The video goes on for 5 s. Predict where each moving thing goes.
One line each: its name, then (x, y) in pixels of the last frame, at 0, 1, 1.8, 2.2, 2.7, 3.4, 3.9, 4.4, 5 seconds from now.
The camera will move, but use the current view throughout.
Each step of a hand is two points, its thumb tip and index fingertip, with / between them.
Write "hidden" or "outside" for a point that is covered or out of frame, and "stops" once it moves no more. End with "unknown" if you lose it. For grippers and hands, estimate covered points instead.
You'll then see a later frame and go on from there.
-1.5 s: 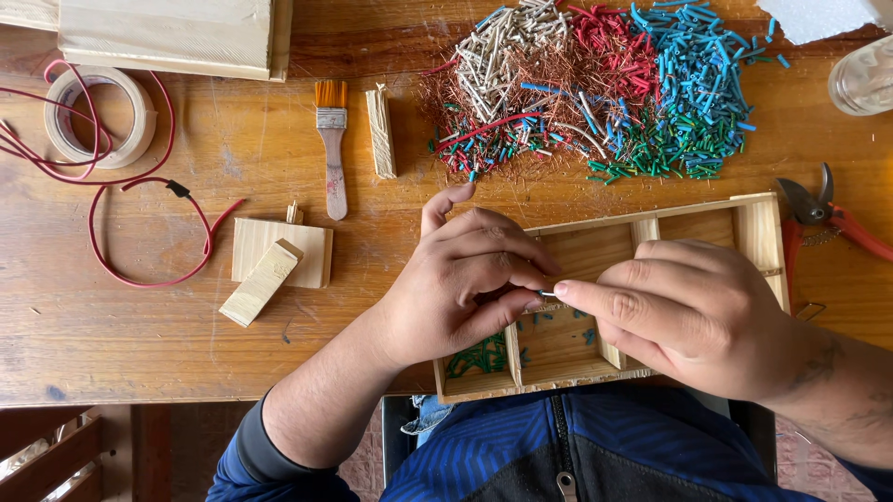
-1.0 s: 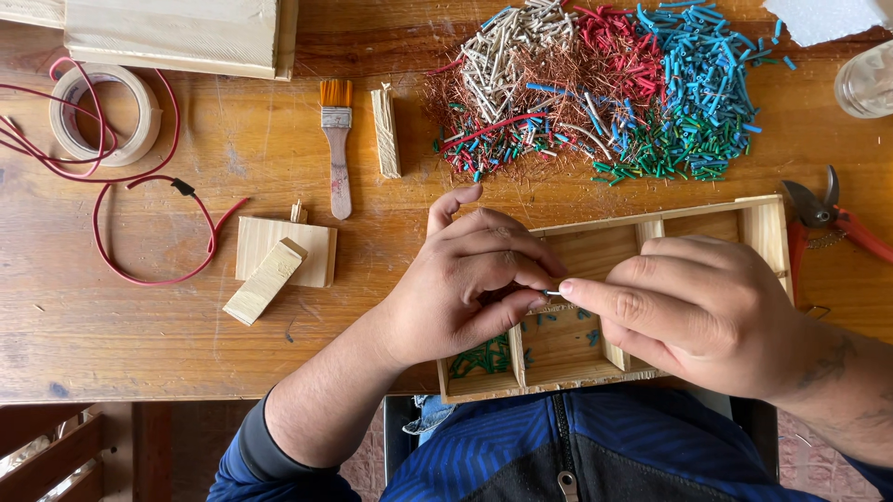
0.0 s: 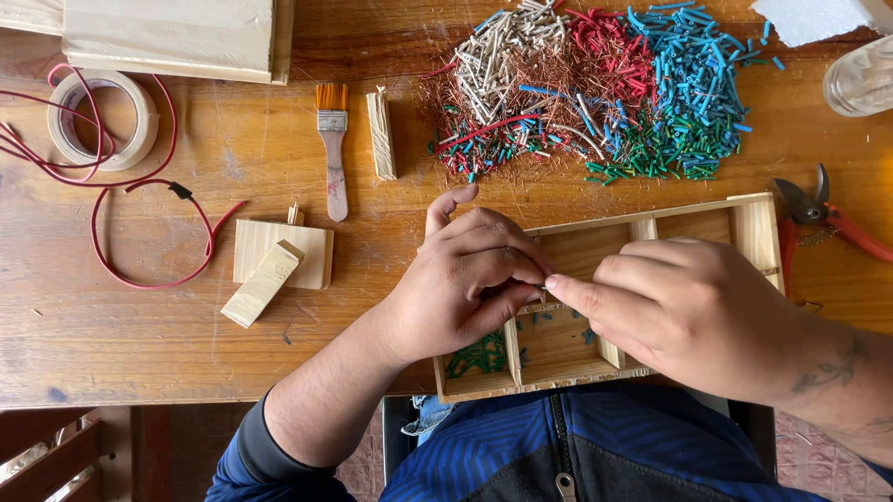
metal tweezers: (544, 287) hidden (578, 289) (567, 289) (563, 275) (550, 266) hidden hidden hidden
small blue insulated wire piece: (539, 287) hidden (501, 264) (526, 281) (528, 273) (535, 265) hidden hidden hidden
left hand: (542, 288)/(543, 287) (539, 275)/(538, 278) (498, 272)/(511, 261) (516, 280)/(538, 267) (523, 273)/(542, 263) (531, 267)/(539, 257) (532, 276)/(527, 276) stops
right hand: (585, 302)/(550, 280) (578, 295)/(543, 274) (592, 303)/(567, 281) (568, 305)/(551, 282) (555, 283)/(553, 277) (551, 273)/(550, 273) (543, 276)/(559, 290) stops

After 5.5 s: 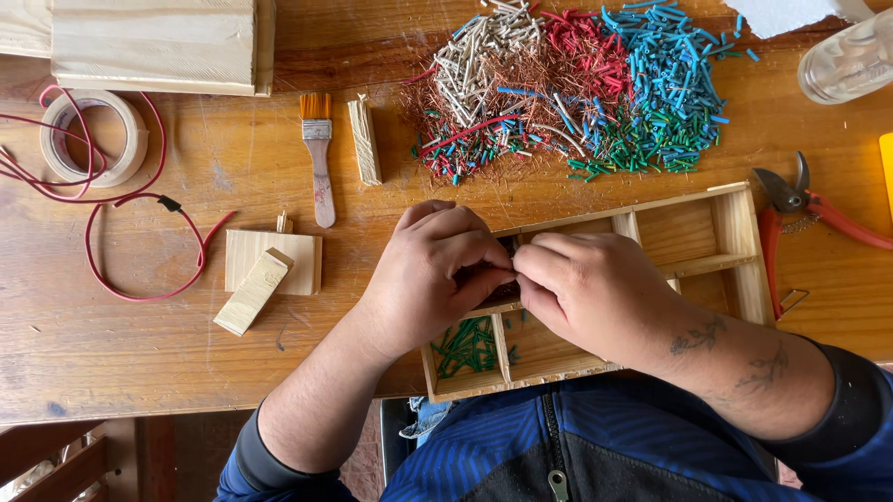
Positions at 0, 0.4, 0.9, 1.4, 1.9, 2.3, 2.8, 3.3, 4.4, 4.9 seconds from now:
metal tweezers: hidden hidden hidden hidden (535, 263) (533, 266) (530, 260) (526, 263) (534, 260) (648, 285)
left hand: (516, 272)/(509, 270) (515, 271)/(508, 269) (515, 268)/(510, 267) (509, 263)/(509, 268) (497, 254)/(500, 259) (496, 250)/(492, 258) (498, 251)/(489, 258) (494, 248)/(488, 258) (504, 267)/(509, 254) (513, 270)/(504, 265)
right hand: (525, 268)/(540, 282) (525, 267)/(543, 280) (525, 267)/(542, 280) (525, 270)/(540, 275) (546, 273)/(527, 259) (546, 271)/(525, 259) (542, 264)/(523, 256) (541, 265)/(519, 257) (546, 265)/(533, 262) (635, 293)/(626, 280)

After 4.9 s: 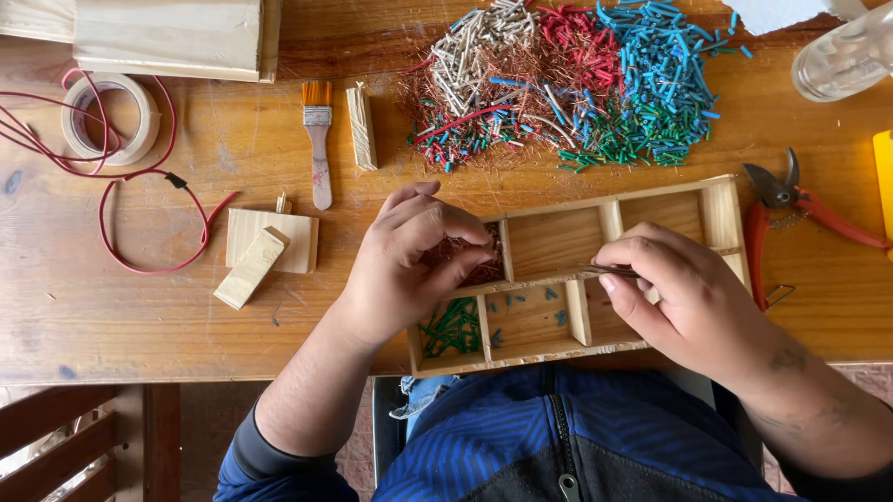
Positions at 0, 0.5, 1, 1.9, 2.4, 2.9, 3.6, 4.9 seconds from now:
metal tweezers: (622, 272) (730, 294) (608, 239) (593, 222) stops
orange-handled pruning shears: (784, 211) (784, 211) (784, 211) (784, 211) (784, 211) (587, 327) (524, 311) (530, 298)
small blue insulated wire piece: (493, 247) (592, 299) (555, 283) (540, 278) (572, 282) (477, 277) (435, 280) (446, 271)
left hand: (490, 251)/(481, 246) (584, 302)/(601, 294) (552, 288)/(551, 276) (535, 283)/(534, 278) (563, 287)/(562, 281) (468, 279)/(471, 273) (439, 284)/(434, 279) (442, 276)/(446, 269)
right hand: (608, 278)/(601, 266) (705, 294)/(704, 283) (635, 233)/(620, 232) (743, 190)/(744, 172) (752, 260)/(808, 169) (668, 345)/(571, 297) (570, 350)/(530, 298) (555, 346)/(522, 289)

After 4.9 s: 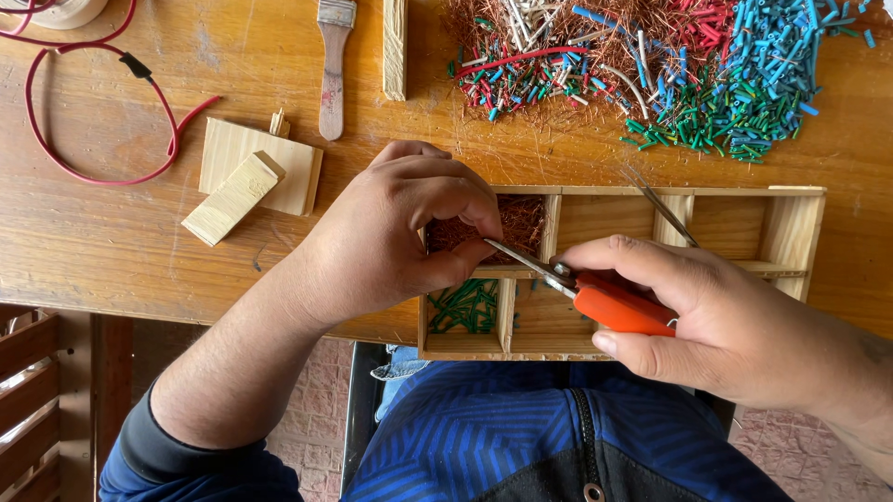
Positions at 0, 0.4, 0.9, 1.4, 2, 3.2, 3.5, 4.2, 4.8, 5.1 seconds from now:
orange-handled pruning shears: (587, 291) (586, 291) (587, 288) (587, 290) (586, 289) (572, 279) (565, 277) (572, 279) (613, 284) (614, 285)
small blue insulated wire piece: (491, 241) (491, 239) (494, 236) (493, 239) (497, 240) hidden hidden hidden (495, 222) (507, 225)
left hand: (484, 246)/(493, 240) (486, 242)/(491, 238) (482, 242)/(493, 231) (482, 251)/(497, 239) (494, 252)/(505, 238) (491, 250)/(501, 242) (490, 244)/(496, 241) (488, 243)/(497, 238) (482, 224)/(478, 228) (486, 230)/(517, 214)
right hand: (599, 347)/(566, 272) (601, 340)/(566, 273) (604, 337)/(567, 270) (606, 333)/(564, 267) (599, 337)/(558, 268) (593, 324)/(554, 252) (584, 322)/(543, 247) (604, 335)/(554, 243) (640, 336)/(592, 255) (629, 338)/(590, 256)

